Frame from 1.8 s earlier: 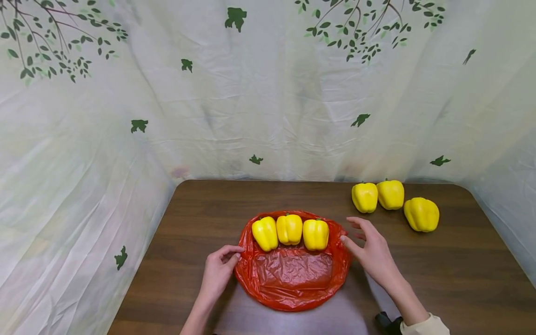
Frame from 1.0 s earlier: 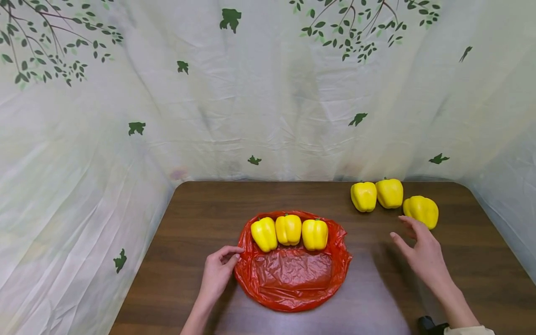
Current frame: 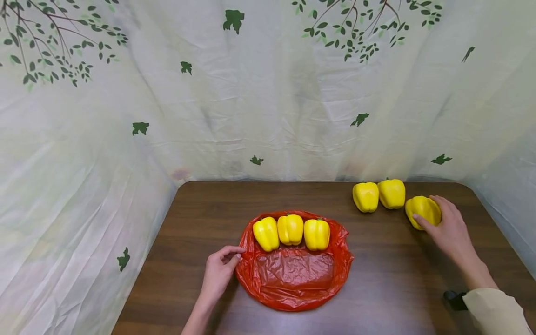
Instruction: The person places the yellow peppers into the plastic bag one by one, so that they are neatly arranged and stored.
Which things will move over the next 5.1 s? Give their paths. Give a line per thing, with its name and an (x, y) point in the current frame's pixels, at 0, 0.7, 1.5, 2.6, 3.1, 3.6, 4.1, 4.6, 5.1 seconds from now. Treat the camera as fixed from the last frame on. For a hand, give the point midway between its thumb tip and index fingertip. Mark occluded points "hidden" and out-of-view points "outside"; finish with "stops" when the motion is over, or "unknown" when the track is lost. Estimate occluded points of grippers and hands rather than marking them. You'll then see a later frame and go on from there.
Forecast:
yellow bell pepper: (423, 212) (422, 213) (420, 213) (391, 223) (377, 226) (361, 231) (346, 237) (330, 243) (308, 253)
right hand: (415, 205) (415, 204) (416, 206) (387, 217) (374, 221) (358, 225) (344, 231) (328, 236) (306, 245)

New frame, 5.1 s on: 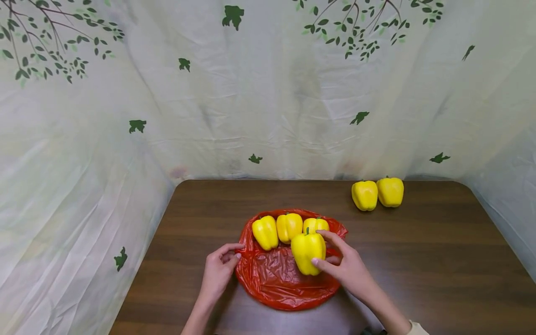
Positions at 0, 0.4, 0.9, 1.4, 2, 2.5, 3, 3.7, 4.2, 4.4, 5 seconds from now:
yellow bell pepper: (308, 252) (295, 258) (283, 265) (274, 268) (265, 271) stops
right hand: (306, 244) (292, 251) (279, 258) (270, 261) (263, 261) (263, 261) (263, 261) (262, 263) (267, 261) (273, 259) (296, 252)

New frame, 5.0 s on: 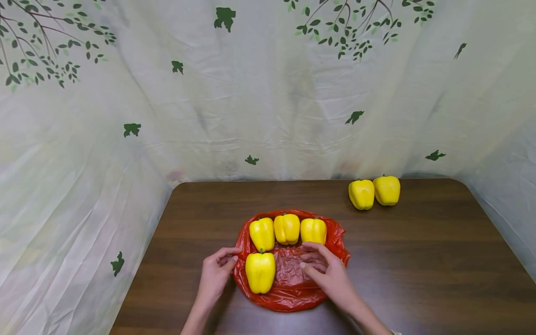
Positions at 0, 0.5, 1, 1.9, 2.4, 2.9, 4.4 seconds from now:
right hand: (293, 253) (321, 242) (352, 227) (380, 199) (382, 184) (382, 179) (386, 185)

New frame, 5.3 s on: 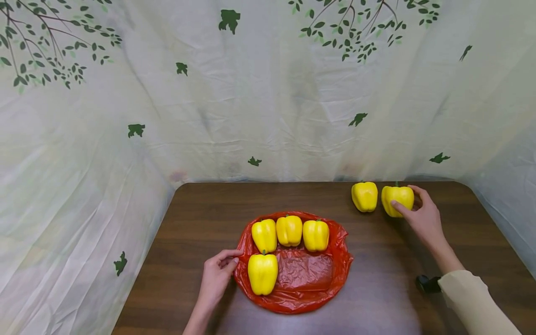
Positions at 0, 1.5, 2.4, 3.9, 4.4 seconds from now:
yellow bell pepper: (398, 201) (381, 219) (362, 231) (333, 248) (320, 256)
right hand: (395, 194) (377, 212) (358, 224) (326, 239) (312, 247)

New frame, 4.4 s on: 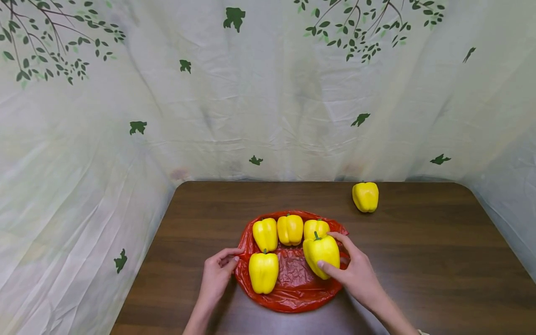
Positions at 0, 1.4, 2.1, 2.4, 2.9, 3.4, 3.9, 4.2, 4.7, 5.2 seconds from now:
yellow bell pepper: (322, 256) (296, 266) stops
right hand: (314, 247) (286, 257) (282, 258) (286, 259) (285, 260) (289, 260) (299, 257) (306, 256) (320, 252) (333, 246)

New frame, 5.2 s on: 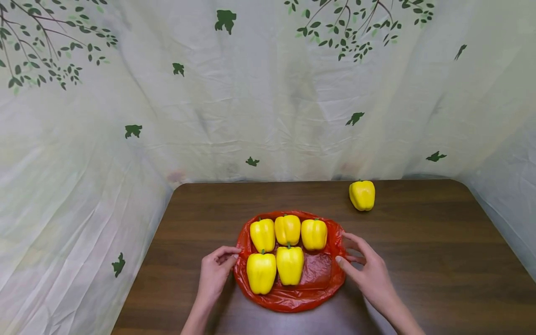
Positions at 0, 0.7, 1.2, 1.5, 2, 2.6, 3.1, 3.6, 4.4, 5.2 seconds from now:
right hand: (330, 245) (346, 233) (356, 223) (361, 214) (366, 203) (363, 187) (358, 185) (356, 185) (357, 194) (359, 195)

